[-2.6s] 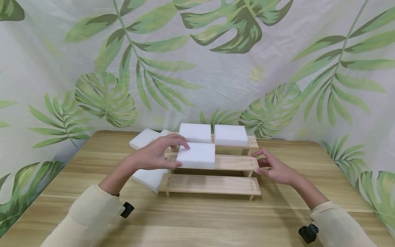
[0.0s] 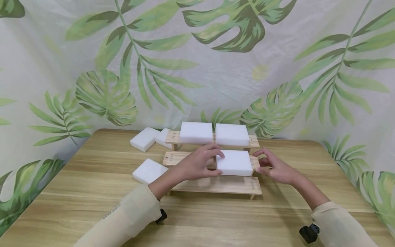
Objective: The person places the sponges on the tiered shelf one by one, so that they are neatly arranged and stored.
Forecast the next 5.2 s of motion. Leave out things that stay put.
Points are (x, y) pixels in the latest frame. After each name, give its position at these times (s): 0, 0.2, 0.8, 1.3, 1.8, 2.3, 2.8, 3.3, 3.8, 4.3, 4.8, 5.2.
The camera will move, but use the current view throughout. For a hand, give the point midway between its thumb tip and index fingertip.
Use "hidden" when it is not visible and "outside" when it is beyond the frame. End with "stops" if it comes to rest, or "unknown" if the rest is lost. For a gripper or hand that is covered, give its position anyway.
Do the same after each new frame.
left hand: (215, 165) (215, 165) (215, 163) (215, 161) (216, 159) (216, 158) (216, 158) (216, 157) (216, 157) (216, 158) (211, 158) (197, 157)

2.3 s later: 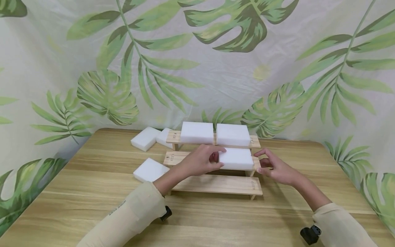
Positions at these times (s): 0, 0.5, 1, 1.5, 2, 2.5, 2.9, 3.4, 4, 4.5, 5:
left hand: (217, 158) (217, 158) (217, 158) (217, 157) (217, 158) (212, 158) (197, 157) (174, 156) (148, 158) (140, 167) (134, 166)

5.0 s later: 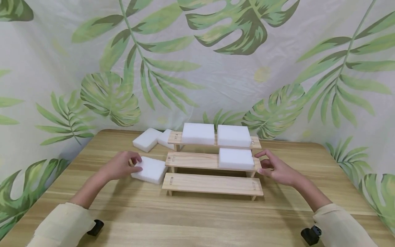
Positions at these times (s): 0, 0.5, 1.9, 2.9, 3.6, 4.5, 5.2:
white rectangular sponge: (149, 169) (149, 166) (146, 160) (145, 153) (146, 154) (147, 155) (163, 161)
left hand: (136, 166) (137, 162) (132, 163) (129, 156) (131, 156) (132, 157) (148, 162)

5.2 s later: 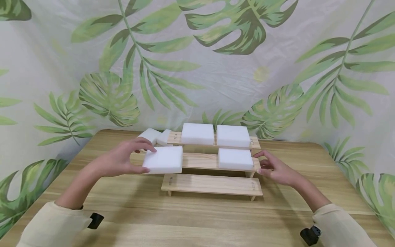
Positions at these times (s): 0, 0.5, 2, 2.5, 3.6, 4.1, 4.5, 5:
white rectangular sponge: (163, 160) (178, 162) (194, 162) (194, 161) (196, 157) stops
left hand: (147, 162) (161, 163) (178, 163) (175, 163) (177, 159) stops

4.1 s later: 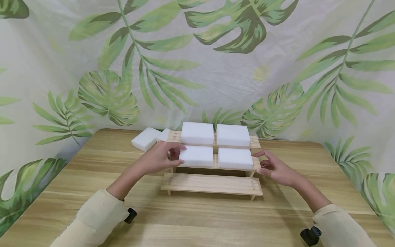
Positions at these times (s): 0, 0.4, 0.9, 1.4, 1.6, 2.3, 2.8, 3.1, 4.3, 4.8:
white rectangular sponge: (146, 139) (146, 139) (146, 139) (146, 139) (146, 139) (146, 139) (146, 139) (143, 148) (137, 150) (138, 150)
left hand: (177, 156) (177, 156) (177, 156) (168, 154) (160, 152) (142, 146) (140, 150) (137, 150) (126, 153) (126, 153)

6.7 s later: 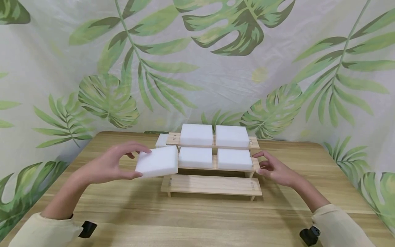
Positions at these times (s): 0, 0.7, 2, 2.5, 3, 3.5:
white rectangular sponge: (157, 162) (174, 168) (203, 182) (214, 186) (223, 189) (232, 190)
left hand: (141, 164) (157, 169) (187, 183) (196, 187) (205, 190) (214, 191)

